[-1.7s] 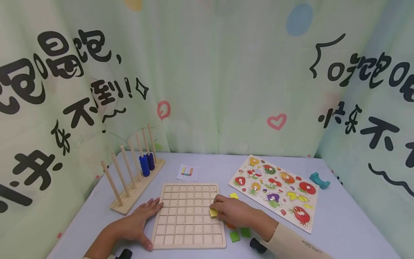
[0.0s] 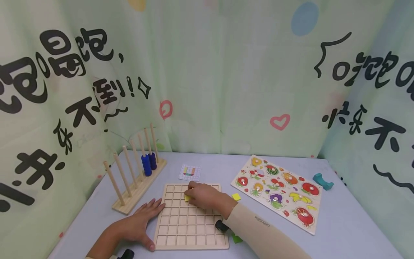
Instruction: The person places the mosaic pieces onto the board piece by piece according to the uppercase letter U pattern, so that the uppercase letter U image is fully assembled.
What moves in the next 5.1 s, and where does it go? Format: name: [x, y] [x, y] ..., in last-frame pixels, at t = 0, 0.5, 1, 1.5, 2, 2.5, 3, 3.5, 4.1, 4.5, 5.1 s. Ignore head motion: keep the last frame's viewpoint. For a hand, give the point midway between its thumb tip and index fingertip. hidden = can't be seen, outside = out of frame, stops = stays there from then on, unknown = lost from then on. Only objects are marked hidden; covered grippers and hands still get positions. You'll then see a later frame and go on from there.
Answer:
yellow square tile: [188, 198] [182, 195] [177, 195] stops
right hand: [192, 197] [187, 193] [184, 194] [183, 194] [182, 194] [188, 194] [202, 195] [225, 197] [239, 198] [240, 199] [232, 196]

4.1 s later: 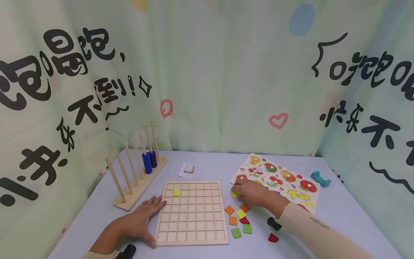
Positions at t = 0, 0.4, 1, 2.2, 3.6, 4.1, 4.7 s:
yellow square tile: [235, 194] [235, 194] [230, 193] [200, 198] [182, 199] [178, 200] [175, 200]
right hand: [238, 195] [239, 196] [231, 193] [205, 197] [186, 198] [184, 198] [181, 199]

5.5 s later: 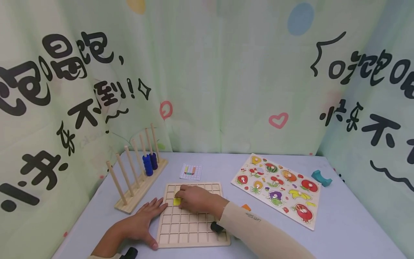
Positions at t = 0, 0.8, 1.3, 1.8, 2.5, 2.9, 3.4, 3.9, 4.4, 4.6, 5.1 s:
yellow square tile: hidden hidden [242, 217] [243, 216] [245, 215] [247, 217] [246, 218] [242, 212] [240, 211] [237, 209] [228, 208]
right hand: [184, 200] [206, 203] [226, 203] [237, 210] [245, 216] [249, 217] [247, 215] [245, 212] [243, 211] [240, 209] [231, 208]

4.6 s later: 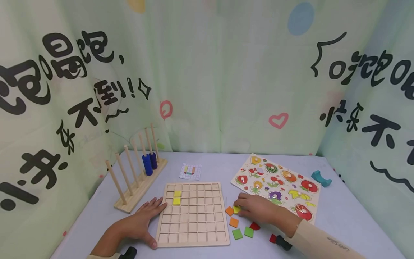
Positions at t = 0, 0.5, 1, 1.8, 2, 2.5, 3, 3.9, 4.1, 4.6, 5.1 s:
yellow square tile: [237, 209] [227, 208] [212, 212] [199, 210] [195, 211] [189, 210] [182, 210] [176, 209] stops
right hand: [240, 209] [231, 208] [216, 210] [204, 209] [200, 209] [194, 209] [187, 209] [182, 207] stops

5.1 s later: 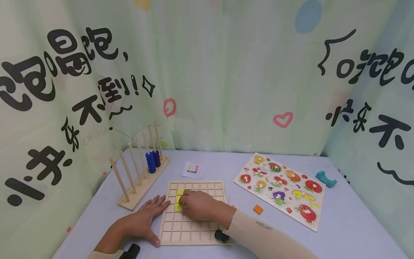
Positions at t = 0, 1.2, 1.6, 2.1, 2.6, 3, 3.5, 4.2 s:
red quarter-circle tile: hidden [258, 227] [258, 227] [258, 227] [258, 226] [259, 224] [250, 214] [241, 213]
right hand: [187, 207] [226, 208] [239, 211] [252, 217] [258, 224] [260, 224] [252, 214] [243, 213]

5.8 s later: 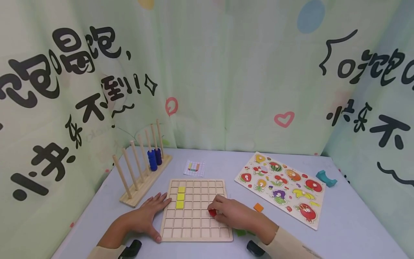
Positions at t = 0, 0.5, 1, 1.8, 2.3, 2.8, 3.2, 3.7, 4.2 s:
red quarter-circle tile: [213, 212] [202, 213] [193, 214] [182, 213] stops
right hand: [216, 213] [206, 212] [198, 213] [187, 213] [184, 212] [184, 212] [184, 211] [185, 211] [196, 211]

